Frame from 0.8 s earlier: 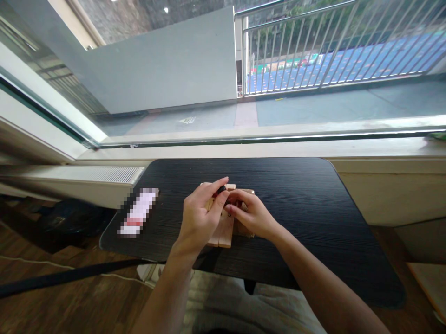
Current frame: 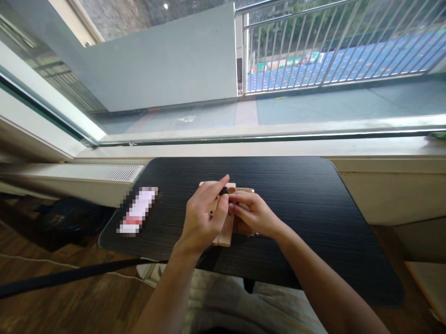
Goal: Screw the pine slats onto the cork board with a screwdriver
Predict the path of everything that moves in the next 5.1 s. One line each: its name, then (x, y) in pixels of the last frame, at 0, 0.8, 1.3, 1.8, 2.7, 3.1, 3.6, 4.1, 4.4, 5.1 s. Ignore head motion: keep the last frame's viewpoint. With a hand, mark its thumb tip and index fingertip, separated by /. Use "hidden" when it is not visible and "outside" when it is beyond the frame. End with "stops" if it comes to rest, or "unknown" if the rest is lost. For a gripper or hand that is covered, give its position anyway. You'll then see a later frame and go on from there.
left hand: (225, 195)/(231, 179) (226, 190)/(227, 182) (223, 190)/(229, 180) (230, 197)/(219, 178) (227, 193)/(225, 181) (224, 195)/(227, 181) (223, 197)/(229, 183) (221, 197)/(224, 178) (225, 195)/(225, 179) (225, 194)/(224, 184)

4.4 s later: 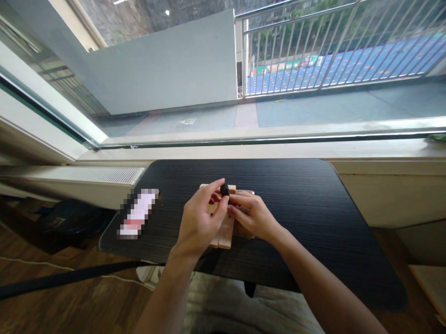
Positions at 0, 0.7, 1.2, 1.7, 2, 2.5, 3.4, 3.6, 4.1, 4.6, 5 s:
left hand: (225, 197)/(225, 181) (226, 196)/(224, 186) (223, 197)/(228, 186) (220, 198)/(227, 183) (223, 197)/(226, 181) (222, 197)/(230, 183) stops

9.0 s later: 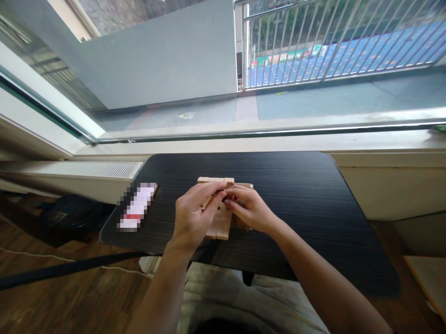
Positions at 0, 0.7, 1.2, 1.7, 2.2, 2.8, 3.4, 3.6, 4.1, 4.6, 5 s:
small black-handled screwdriver: (224, 196) (224, 194) (223, 195) (221, 188) (218, 189) (219, 191) (220, 187) (222, 185) (224, 193) (223, 195) (223, 196)
left hand: (222, 193)/(227, 185) (222, 188)/(222, 184) (218, 191)/(224, 183) (216, 191)/(222, 177) (215, 188)/(219, 177) (215, 188)/(219, 178) (220, 188)/(223, 177) (220, 189)/(219, 176) (210, 192)/(212, 188) (203, 177)/(213, 179) (217, 193)/(213, 182)
right hand: (224, 201)/(216, 199) (225, 201)/(216, 196) (224, 193)/(217, 197) (223, 195)/(220, 198) (219, 195)/(216, 197) (222, 196)/(218, 201) (224, 196)/(225, 197) (226, 196)/(227, 192) (228, 189)/(212, 189) (230, 190)/(224, 196) (221, 196)/(222, 197)

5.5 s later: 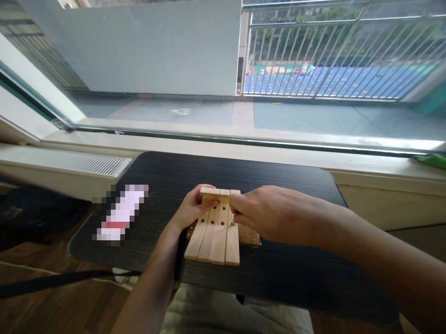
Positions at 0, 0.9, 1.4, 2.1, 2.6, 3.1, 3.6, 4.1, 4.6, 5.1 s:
small black-handled screwdriver: (236, 214) (231, 211) (232, 208) (280, 216) (305, 227) (301, 226) (300, 223) (298, 222) (299, 226) (299, 225)
left hand: (219, 203)/(214, 192) (219, 202)/(213, 191) (219, 202)/(213, 190) (253, 203)/(244, 195) (268, 206)/(255, 197) (266, 204)/(255, 197) stops
right hand: (241, 218)/(235, 214) (241, 218)/(228, 213) (235, 209)/(233, 211) (283, 218)/(279, 218) (313, 230)/(306, 227) (303, 225)/(301, 223) (299, 219)/(296, 216) (302, 220)/(297, 222) (309, 232)/(304, 234) (304, 221)/(301, 223)

